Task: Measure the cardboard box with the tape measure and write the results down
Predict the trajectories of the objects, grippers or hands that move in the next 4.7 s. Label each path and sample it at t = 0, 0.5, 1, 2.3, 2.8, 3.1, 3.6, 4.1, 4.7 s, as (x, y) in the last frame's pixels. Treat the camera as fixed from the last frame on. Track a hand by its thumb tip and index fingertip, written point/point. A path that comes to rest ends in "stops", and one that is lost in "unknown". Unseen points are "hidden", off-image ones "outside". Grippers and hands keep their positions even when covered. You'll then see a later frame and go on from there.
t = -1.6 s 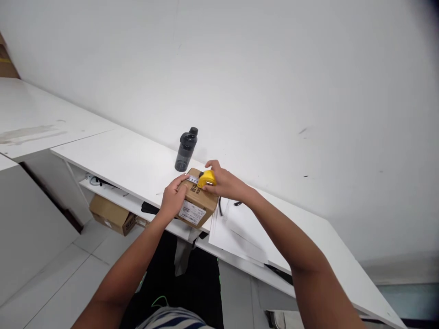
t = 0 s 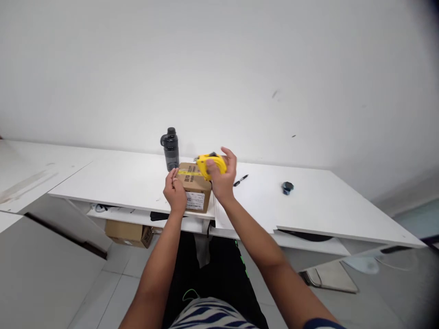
small cardboard box with yellow tape and white label: (195, 189) (193, 173) stops
yellow tape measure: (211, 165) (231, 185) (246, 194) stops
black pen: (241, 180) (241, 180) (240, 167) (250, 176) stops
left hand: (174, 177)/(173, 165) (231, 182)/(229, 179) (251, 198)/(247, 192) (254, 199)/(252, 193) (254, 200)/(251, 193) (254, 199)/(251, 193) (254, 199)/(250, 192) (253, 199)/(252, 189) (255, 200)/(251, 193)
right hand: (209, 160)/(220, 148) (249, 179)/(234, 174) (247, 167)/(245, 166) (238, 172)/(238, 178) (238, 171)/(239, 178) (238, 171)/(240, 179) (238, 171)/(239, 179) (239, 172)/(241, 178) (242, 166)/(238, 174)

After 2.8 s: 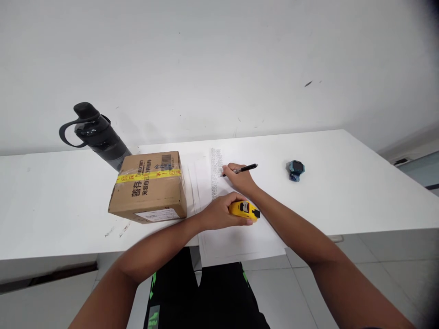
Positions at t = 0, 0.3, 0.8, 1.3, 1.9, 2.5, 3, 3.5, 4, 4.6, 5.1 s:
small cardboard box with yellow tape and white label: (149, 187) (149, 187) (149, 187) (149, 187) (149, 187) (149, 187) (167, 201) (175, 196) (174, 199) (174, 189) (173, 199)
yellow tape measure: (245, 210) (245, 210) (245, 211) (245, 211) (245, 208) outside (87, 205) (112, 181) (132, 187) (207, 191) (131, 185)
black pen: (241, 169) (242, 170) (243, 169) (243, 169) (243, 166) (214, 183) stops
left hand: (255, 225)/(248, 205) (256, 225)/(248, 205) (255, 225)/(246, 203) (254, 225)/(248, 197) (256, 223)/(248, 203) outside/(186, 286) (57, 243)/(79, 199) (112, 223)/(110, 192) (111, 225)/(116, 191) (118, 210)/(122, 185) (115, 211)/(118, 187)
right hand: (224, 167)/(227, 177) (224, 167)/(228, 178) (224, 167)/(227, 178) (226, 167)/(230, 177) (228, 158)/(224, 169) (202, 190)/(186, 187) (56, 250)/(111, 194) (106, 194)/(126, 176) (129, 203)/(148, 183) (207, 209)/(220, 194) (121, 201)/(145, 184)

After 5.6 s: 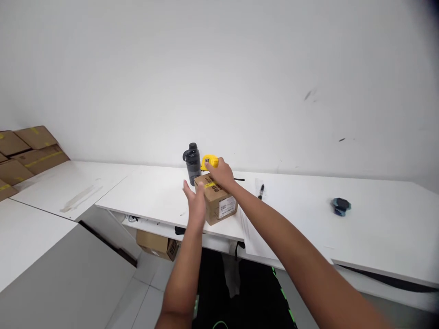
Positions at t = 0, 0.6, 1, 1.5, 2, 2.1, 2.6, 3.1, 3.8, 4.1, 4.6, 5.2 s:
small cardboard box with yellow tape and white label: (218, 199) (216, 200) (215, 197) (215, 198) (217, 199) (217, 200) (200, 198) (206, 206) (215, 206) stops
yellow tape measure: (210, 162) (209, 164) (233, 197) (228, 191) (209, 167) (209, 166) (222, 166) (200, 184) (192, 184) (194, 182) (196, 181) (200, 184)
left hand: (198, 179)/(187, 173) (205, 173)/(207, 173) (205, 174)/(208, 172) (205, 174)/(208, 172) (203, 174)/(205, 172) (203, 175)/(205, 171) (177, 191)/(178, 188) (180, 197)/(178, 197) (197, 193)/(198, 191) (196, 193)/(193, 186) stops
right hand: (207, 162)/(213, 162) (206, 170)/(210, 156) (228, 202)/(236, 185) (222, 197)/(232, 188) (204, 172)/(213, 171) (206, 170)/(214, 172) (221, 166)/(223, 173) (201, 192)/(205, 186) (194, 187)/(199, 188) (196, 187)/(198, 178) (198, 185)/(198, 172) (197, 190)/(194, 174)

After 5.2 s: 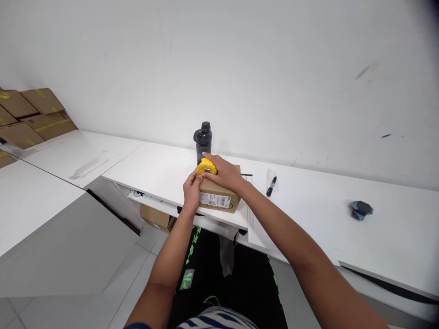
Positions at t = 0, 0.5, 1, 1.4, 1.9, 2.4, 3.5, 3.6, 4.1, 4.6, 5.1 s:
small cardboard box with yellow tape and white label: (219, 191) (219, 189) (218, 185) (217, 184) (217, 185) (217, 184) (218, 184) (218, 182) (223, 169) stops
yellow tape measure: (207, 167) (222, 169) (255, 172) (258, 174) (257, 174) (256, 185) (260, 175) (268, 180) (284, 218) (284, 197) (290, 202)
black pen: (272, 186) (272, 186) (272, 186) (272, 186) (272, 186) (272, 186) (272, 186) (272, 186) (272, 186) (273, 179) (304, 184)
left hand: (202, 175)/(200, 167) (200, 176)/(199, 167) (200, 174)/(199, 166) (200, 174)/(198, 166) (201, 174)/(199, 166) (200, 174)/(201, 168) (200, 174)/(201, 168) (200, 172)/(201, 167) (275, 214)/(264, 196) (290, 202)/(286, 189) (291, 203)/(297, 198)
right hand: (204, 173)/(202, 155) (220, 175)/(215, 161) (252, 179)/(245, 166) (256, 181)/(251, 166) (254, 181)/(251, 165) (252, 192)/(251, 179) (254, 183)/(273, 156) (260, 188)/(281, 164) (301, 223)/(295, 198) (282, 179)/(275, 174) (291, 170)/(283, 177)

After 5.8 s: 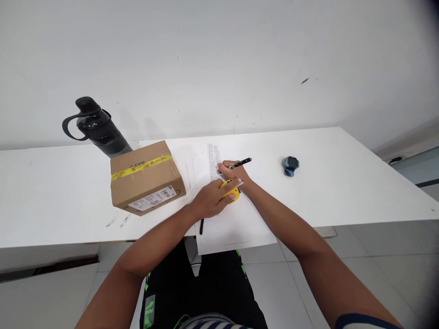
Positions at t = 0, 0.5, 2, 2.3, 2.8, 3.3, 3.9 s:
yellow tape measure: (231, 191) (231, 194) (219, 208) (207, 213) (200, 215) (194, 217) (193, 222)
left hand: (233, 196)/(240, 181) (234, 196)/(239, 183) (213, 220)/(232, 202) (200, 227)/(225, 199) (197, 228)/(212, 203) (194, 228)/(200, 207) (194, 235)/(189, 206)

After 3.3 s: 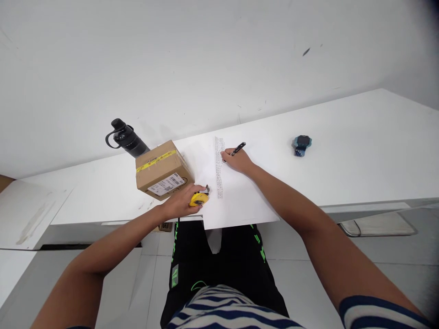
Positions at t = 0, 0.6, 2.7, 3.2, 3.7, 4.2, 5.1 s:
yellow tape measure: (199, 198) (199, 203) (201, 203) (202, 200) (202, 201) (200, 206) (125, 171)
black pen: (236, 150) (237, 151) (239, 149) (239, 149) (240, 149) (220, 171) (200, 179)
left hand: (199, 207)/(204, 191) (201, 213)/(195, 190) (202, 214)/(197, 187) (202, 213)/(197, 187) (202, 213)/(197, 187) (201, 219)/(196, 193) unknown
right hand: (221, 153)/(227, 161) (222, 154)/(225, 161) (222, 155)/(227, 162) (222, 155)/(228, 161) (223, 154)/(229, 162) (216, 163)/(209, 160) (133, 181)/(116, 166)

